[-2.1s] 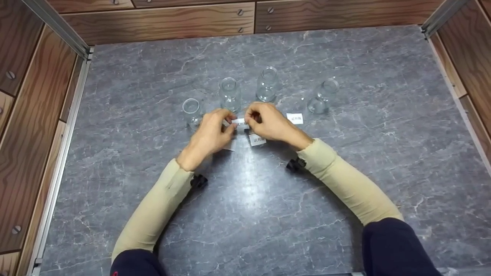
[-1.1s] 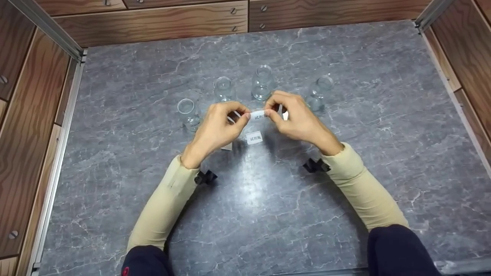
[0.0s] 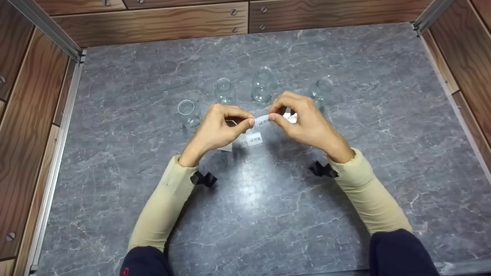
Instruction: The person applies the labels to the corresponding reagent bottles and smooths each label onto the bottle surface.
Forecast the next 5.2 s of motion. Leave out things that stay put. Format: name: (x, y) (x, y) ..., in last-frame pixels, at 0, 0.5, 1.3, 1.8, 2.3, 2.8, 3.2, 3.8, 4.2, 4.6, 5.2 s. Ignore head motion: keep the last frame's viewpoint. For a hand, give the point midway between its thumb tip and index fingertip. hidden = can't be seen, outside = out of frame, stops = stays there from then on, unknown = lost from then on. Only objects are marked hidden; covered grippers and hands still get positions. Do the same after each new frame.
white printed label: (262, 120) (260, 120) (260, 120) (262, 119) (262, 115) (263, 113) (266, 111) (272, 105) (272, 104) (270, 105) (268, 107)
translucent label backing paper: hidden hidden hidden hidden (256, 112) (257, 112) (255, 113) (249, 109) (250, 123) (244, 124) (243, 125)
left hand: (262, 127) (264, 125) (268, 126) (267, 125) (264, 124) (259, 121) (256, 119) (249, 115) (253, 125) (244, 129) (236, 133)
right hand: (276, 121) (269, 126) (267, 126) (270, 123) (273, 122) (276, 119) (280, 116) (289, 111) (289, 111) (288, 113) (286, 113)

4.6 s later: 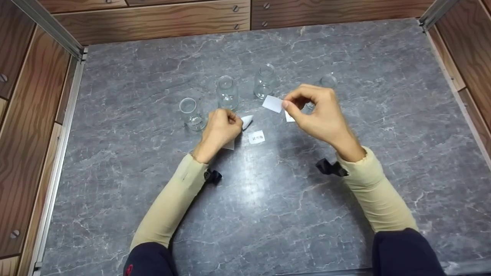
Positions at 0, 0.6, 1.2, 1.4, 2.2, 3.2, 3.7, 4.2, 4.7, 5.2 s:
white printed label: (272, 103) (271, 105) (272, 105) (273, 106) (265, 110) (265, 112) (265, 111) stops
left hand: (246, 128) (239, 132) (244, 121) (253, 117) (274, 126) (267, 124) (265, 121) (262, 115) stops
right hand: (290, 111) (288, 112) (290, 112) (290, 113) (282, 117) (276, 118) (279, 115) stops

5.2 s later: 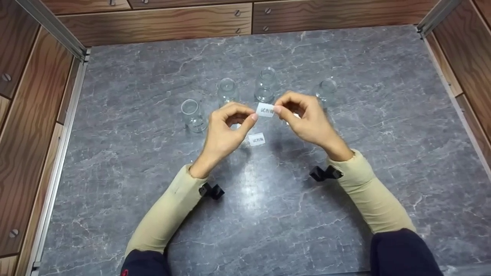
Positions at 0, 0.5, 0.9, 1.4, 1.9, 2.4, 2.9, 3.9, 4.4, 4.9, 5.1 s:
white printed label: (265, 110) (258, 115) (246, 116) (236, 107) (234, 106) (233, 105) (233, 105) stops
left hand: (263, 120) (254, 122) (248, 123) (240, 115) (238, 113) (236, 113) (231, 105) stops
right hand: (281, 115) (272, 119) (261, 121) (250, 112) (247, 109) (247, 108) (243, 102) stops

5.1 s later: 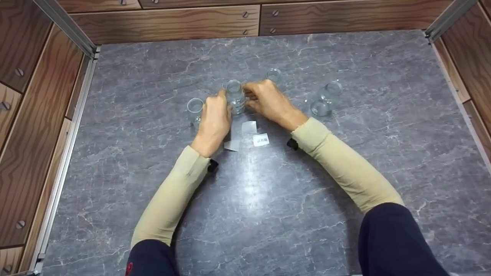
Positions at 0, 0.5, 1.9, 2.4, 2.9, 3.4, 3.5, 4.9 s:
left hand: (237, 107) (237, 105) (254, 127) (257, 135) (259, 142) (261, 143) (261, 143) (258, 138)
right hand: (251, 102) (250, 103) (273, 132) (272, 140) (272, 140) (273, 141) (273, 141) (274, 137)

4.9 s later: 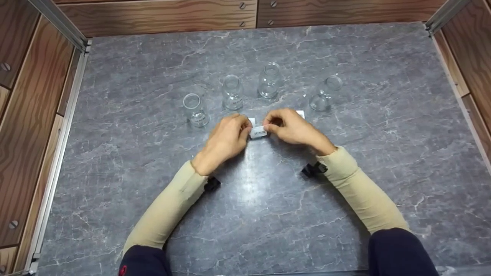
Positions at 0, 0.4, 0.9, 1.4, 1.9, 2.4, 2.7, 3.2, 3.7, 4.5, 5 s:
white printed label: (259, 131) (265, 127) (273, 127) (275, 128) (274, 125) (270, 117) (269, 118) (270, 119) (271, 120) (274, 113) (276, 112)
left hand: (256, 134) (264, 131) (270, 130) (271, 132) (270, 131) (270, 125) (272, 124) (275, 125) (277, 125) (270, 121) (266, 118)
right hand: (273, 133) (280, 128) (287, 128) (290, 129) (289, 125) (280, 126) (278, 125) (275, 125) (278, 125) (284, 121) (289, 118)

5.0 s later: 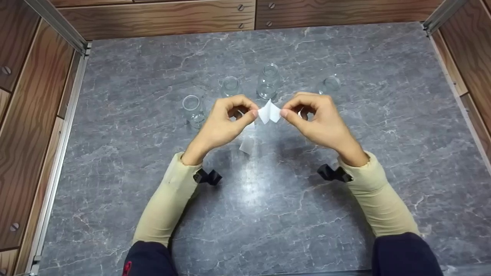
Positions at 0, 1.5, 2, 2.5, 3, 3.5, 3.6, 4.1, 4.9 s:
white printed label: (275, 113) (283, 102) (280, 103) (281, 104) (281, 103) (278, 106) (276, 108) (271, 114) (272, 118)
translucent label backing paper: (264, 113) (260, 145) (256, 140) stops
left hand: (265, 118) (259, 149) (251, 146) (249, 143) (262, 132) (276, 123) (277, 124) (279, 129) (274, 129)
right hand: (288, 119) (299, 109) (296, 111) (296, 111) (297, 111) (294, 114) (293, 115) (289, 120) (281, 121)

